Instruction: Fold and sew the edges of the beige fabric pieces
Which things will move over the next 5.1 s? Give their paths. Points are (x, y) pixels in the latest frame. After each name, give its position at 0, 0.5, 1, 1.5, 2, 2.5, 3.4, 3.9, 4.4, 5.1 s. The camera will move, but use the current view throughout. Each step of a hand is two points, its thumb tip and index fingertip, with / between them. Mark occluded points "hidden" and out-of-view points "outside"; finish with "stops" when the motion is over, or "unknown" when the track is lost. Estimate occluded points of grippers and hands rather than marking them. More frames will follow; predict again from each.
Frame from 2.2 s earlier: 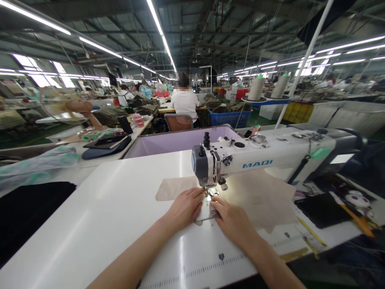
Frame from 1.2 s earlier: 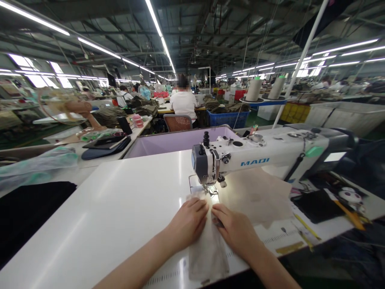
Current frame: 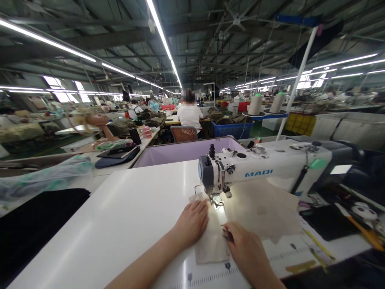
beige fabric piece: (211, 228) (196, 178) hidden hidden hidden hidden hidden hidden hidden hidden
beige fabric piece: (262, 207) (262, 207) (262, 207) (253, 208) (213, 240) (204, 226) (197, 236) (197, 233) (197, 233) (197, 229)
small dark thread snips: (227, 234) (232, 237) (246, 237) (251, 236) (251, 260) (241, 232) (236, 238) (237, 239) (238, 239) (236, 233)
left hand: (206, 216)/(210, 207) (196, 219)/(200, 206) (203, 218)/(207, 206) (212, 226)/(224, 213) (182, 240)/(188, 247) (179, 228)/(172, 239) (172, 234)/(177, 240) (172, 232)/(179, 237) (171, 231)/(179, 238) (174, 229)/(178, 233)
right hand: (230, 234)/(224, 234) (235, 233)/(228, 231) (247, 238)/(244, 240) (246, 234)/(244, 239) outside/(228, 250) (227, 225)/(231, 209) (223, 238)/(221, 238) (222, 237)/(223, 237) (223, 239)/(222, 239) (223, 227)/(221, 233)

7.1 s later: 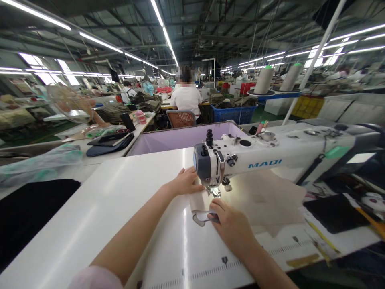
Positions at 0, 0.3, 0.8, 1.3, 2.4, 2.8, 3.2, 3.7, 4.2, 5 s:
beige fabric piece: (202, 197) (201, 201) (202, 200) (202, 200) (196, 182) (194, 180) (180, 208) (181, 211) (181, 196) (177, 200)
small dark thread snips: (214, 218) (216, 225) (216, 223) (216, 219) (216, 213) (216, 212) (220, 222) (221, 229) (216, 208) (222, 220)
right hand: (213, 216)/(210, 213) (216, 223)/(212, 220) (217, 222)/(211, 218) (218, 220)/(212, 218) (218, 212)/(211, 208) (218, 212)/(210, 208) (219, 220)/(211, 211) (222, 228)/(214, 222) (219, 207)/(213, 205) (224, 219)/(218, 215)

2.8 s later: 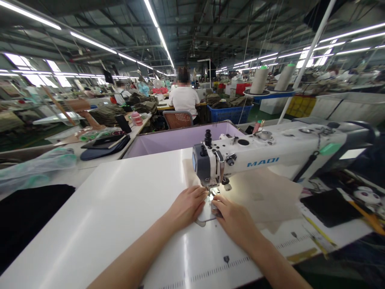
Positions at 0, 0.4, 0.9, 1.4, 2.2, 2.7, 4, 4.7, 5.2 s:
beige fabric piece: (194, 181) (180, 209) (181, 212) (181, 197) (177, 202) (187, 242) (180, 211) (182, 211) (183, 196)
small dark thread snips: (217, 212) (221, 222) (222, 229) (216, 208) (223, 219) (224, 232) (219, 218) (223, 230) (217, 214)
left hand: (205, 203)/(211, 196) (208, 223)/(211, 215) (211, 231)/(218, 218) (207, 210)/(211, 202) (205, 210)/(207, 198) (183, 213)/(186, 212) (205, 212)/(215, 201) (208, 225)/(217, 212) (208, 212)/(214, 208)
right hand: (219, 212)/(211, 208) (220, 219)/(212, 211) (223, 228)/(215, 222) (219, 207)/(213, 205) (225, 218)/(219, 215) (221, 227)/(212, 215) (217, 217)/(212, 213) (222, 228)/(212, 218) (218, 213)/(210, 208)

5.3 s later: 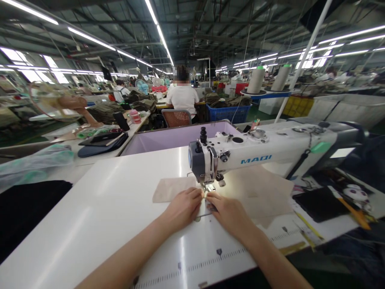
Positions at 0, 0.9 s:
beige fabric piece: (178, 189) (206, 240)
small dark thread snips: (211, 207) (215, 221)
left hand: (202, 204)/(208, 201) (206, 220)/(209, 220)
right hand: (213, 207)/(204, 203) (215, 220)/(206, 213)

